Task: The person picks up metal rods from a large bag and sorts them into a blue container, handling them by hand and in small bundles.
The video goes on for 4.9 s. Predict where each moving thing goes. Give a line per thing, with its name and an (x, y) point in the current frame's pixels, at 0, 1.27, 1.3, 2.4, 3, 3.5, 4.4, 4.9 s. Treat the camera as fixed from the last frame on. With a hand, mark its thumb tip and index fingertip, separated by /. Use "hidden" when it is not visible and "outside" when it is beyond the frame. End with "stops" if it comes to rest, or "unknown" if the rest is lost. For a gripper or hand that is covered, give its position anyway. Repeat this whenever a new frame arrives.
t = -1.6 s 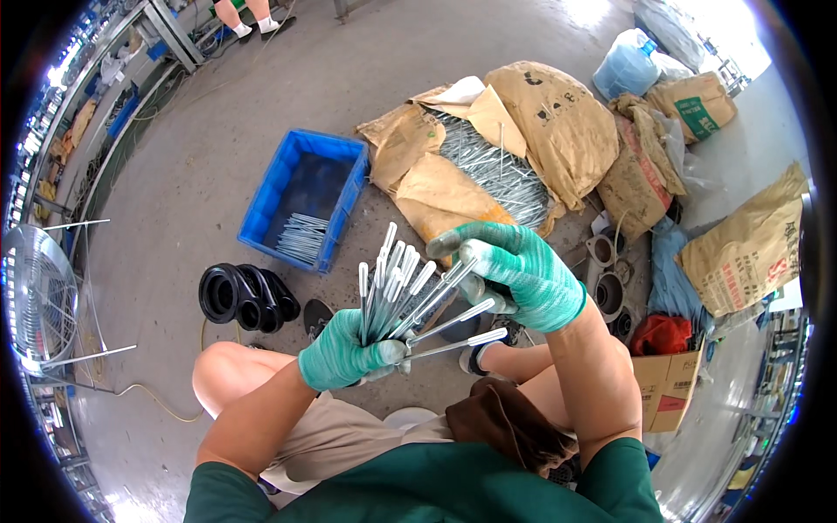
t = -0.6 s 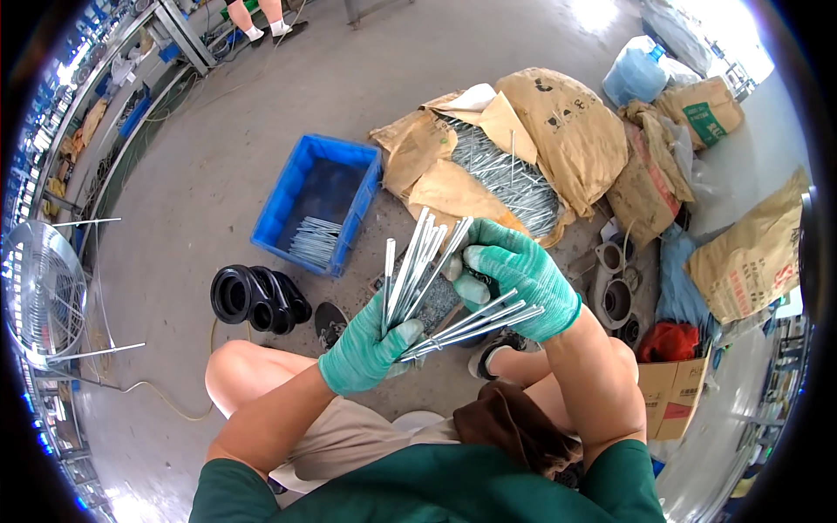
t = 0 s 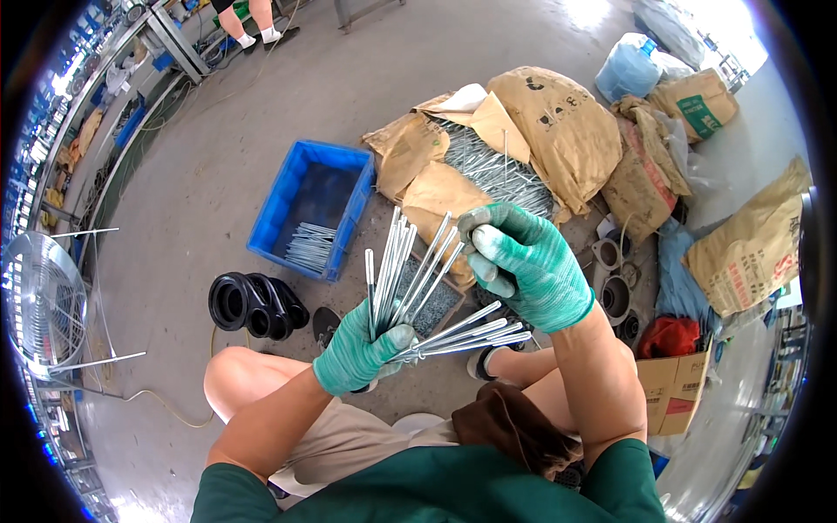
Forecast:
bundle of long metal bolts: (411, 303) (414, 304) (414, 304) (423, 316) (424, 317) (426, 320) (429, 332) (426, 333)
handful of small dark washers: (505, 276) (512, 279) (513, 279) (493, 255) (523, 280) hidden hidden hidden
left hand: (409, 330)/(406, 326) (408, 323)/(408, 325) (409, 324)/(409, 325) (417, 338)/(416, 330) (410, 338)/(411, 335) (412, 341)/(410, 338) (421, 354)/(418, 356) (413, 340)/(422, 350)
right hand: (487, 230)/(468, 225) (490, 232)/(470, 229) (488, 232)/(469, 228) (501, 226)/(478, 236) (509, 234)/(488, 235) (493, 246)/(468, 251) (499, 241)/(474, 237) (498, 254)/(464, 261)

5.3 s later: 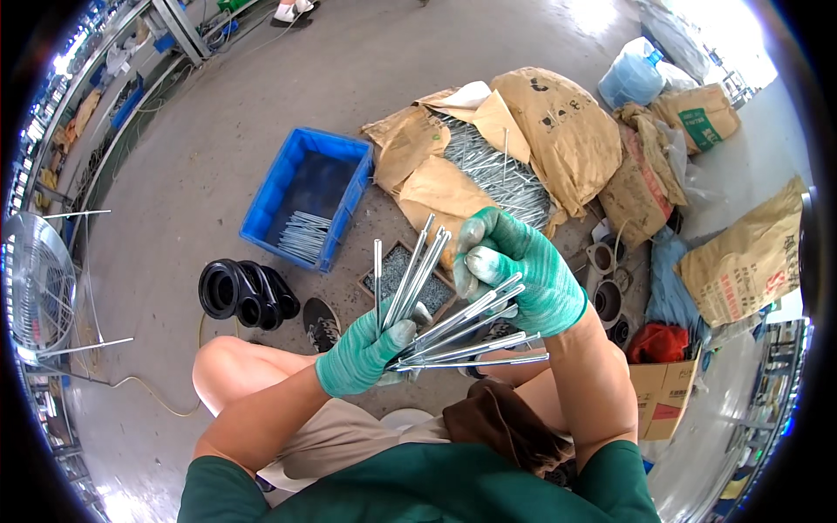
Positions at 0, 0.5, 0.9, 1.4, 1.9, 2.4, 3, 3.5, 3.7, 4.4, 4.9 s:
bundle of long metal bolts: (425, 324) (423, 325) (428, 327) (429, 330) (432, 336) (433, 338) (442, 342) stops
left hand: (412, 324)/(427, 319) (413, 324)/(426, 327) (419, 329)/(429, 337) (422, 336)/(428, 353) (420, 343)/(427, 355) (422, 341)/(428, 358) (428, 349)/(438, 359) stops
right hand: (478, 253)/(464, 242) (471, 236)/(460, 229) (478, 242)/(463, 231) (479, 261)/(447, 234) (501, 250)/(480, 251) (490, 246)/(469, 242) (481, 259)/(467, 258) (484, 253)/(465, 257) (486, 255)/(468, 255) (500, 237)/(486, 232) (486, 267)/(482, 251)

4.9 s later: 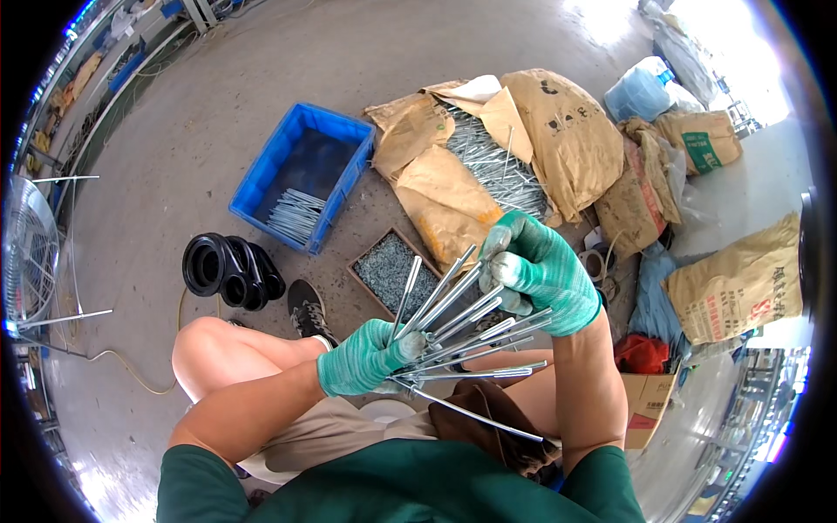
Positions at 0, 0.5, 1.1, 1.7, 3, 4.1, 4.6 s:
bundle of long metal bolts: (442, 337) (441, 339) (443, 342) (441, 357) (445, 374) (442, 365) (439, 355)
left hand: (422, 343)/(436, 353) (422, 342)/(439, 354) (423, 342)/(437, 351) (420, 358)/(433, 369) (423, 381)/(419, 394) (420, 365)/(418, 384) (419, 358)/(422, 381)
right hand: (500, 265)/(495, 248) (491, 264)/(488, 253) (486, 274)/(481, 267) (498, 298)/(491, 282) (525, 317)/(505, 296) (496, 226)/(475, 235) (487, 239)/(468, 232)

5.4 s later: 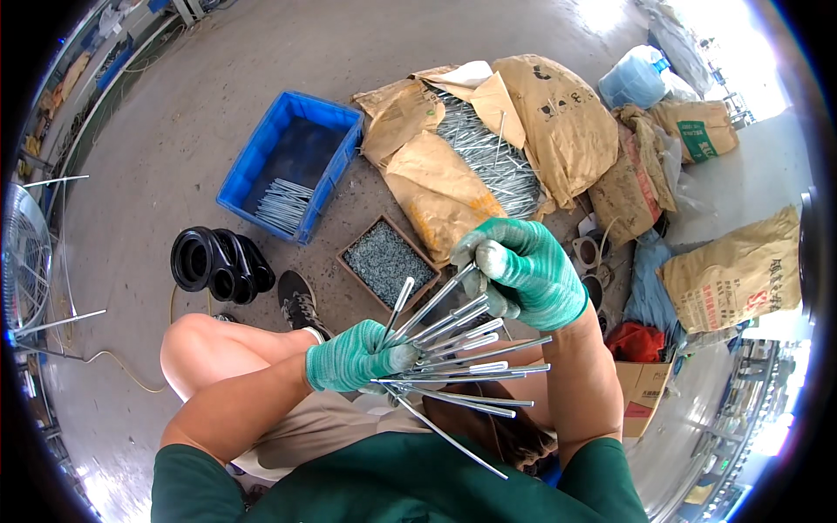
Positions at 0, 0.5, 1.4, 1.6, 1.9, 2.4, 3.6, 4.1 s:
bundle of long metal bolts: (435, 353) (436, 356) (430, 343) (431, 339) (431, 342) (436, 363) (437, 383) (440, 384)
handful of small dark washers: hidden hidden hidden (493, 247) (499, 264) hidden hidden hidden
left hand: (413, 354)/(408, 378) (415, 360)/(413, 378) (410, 348)/(413, 372) (410, 342)/(415, 370) (411, 346)/(418, 371) (412, 357)/(410, 387) (416, 372)/(403, 410) (419, 377)/(402, 408)
right hand: (483, 245)/(457, 255) (479, 244)/(454, 264) (504, 215)/(485, 213) (497, 219)/(476, 210) (491, 223)/(472, 213) (479, 237)/(459, 227) (503, 323)/(465, 321) (461, 272)/(430, 276)

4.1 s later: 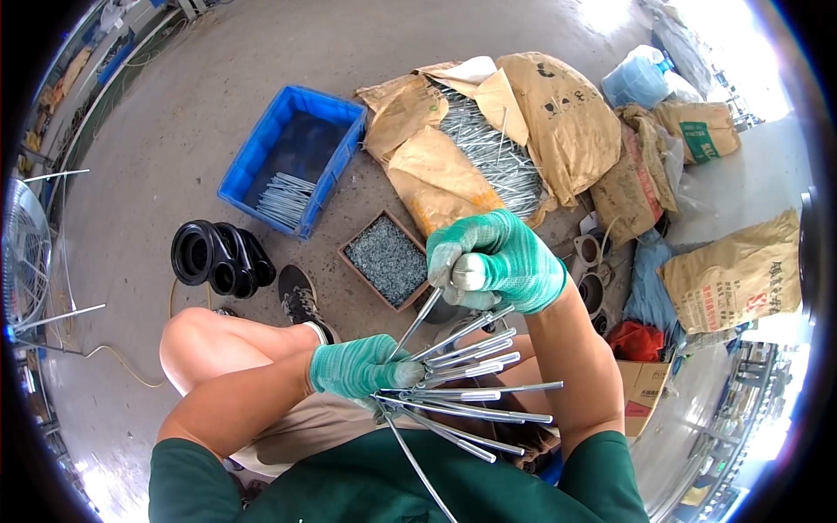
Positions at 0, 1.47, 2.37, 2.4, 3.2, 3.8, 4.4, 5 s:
bundle of long metal bolts: (442, 379) (425, 353) (428, 302) (427, 298) (375, 222) (436, 212) (432, 230) (423, 241)
left hand: (421, 372)/(403, 403) (413, 356)/(401, 380) (407, 312)/(417, 330) (408, 307)/(417, 325) (372, 240)/(393, 253) (420, 296)/(431, 245) (317, 202)/(398, 190) (332, 202)/(394, 202)
right hand: (466, 266)/(434, 270) (464, 216)/(438, 226) (523, 183)/(472, 163) (529, 174)/(479, 158) (446, 313)/(420, 204) (415, 193)/(404, 179) (402, 244)/(399, 164) (451, 217)/(426, 195)

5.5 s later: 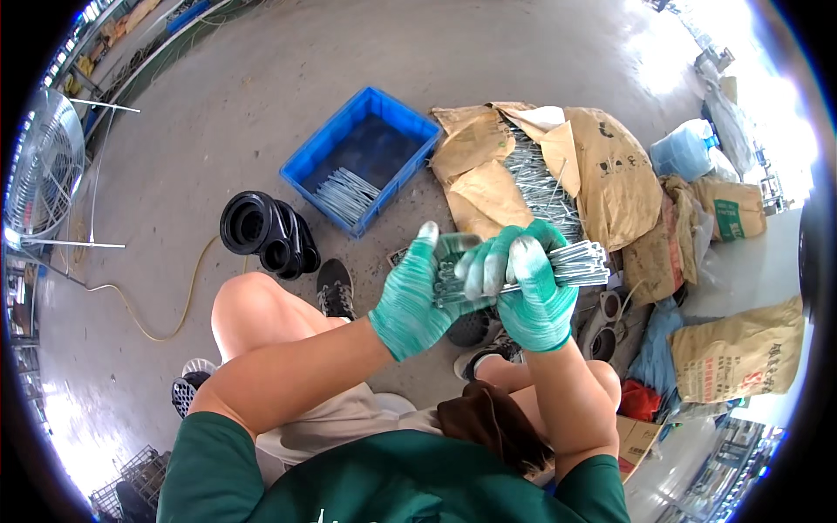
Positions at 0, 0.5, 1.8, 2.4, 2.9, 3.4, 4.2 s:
bundle of long metal bolts: (523, 271) (513, 233) (349, 201) (354, 185) stops
left hand: (435, 224)/(476, 241) (460, 254)/(477, 262) (299, 270)/(312, 268) (480, 295)/(488, 274) (522, 312)/(529, 290) stops
right hand: (521, 248)/(514, 261) (473, 229)/(476, 235) (374, 192)/(377, 188) (480, 194)/(475, 188) (521, 268)/(520, 251) (539, 229)/(532, 217) (535, 230)/(531, 226)

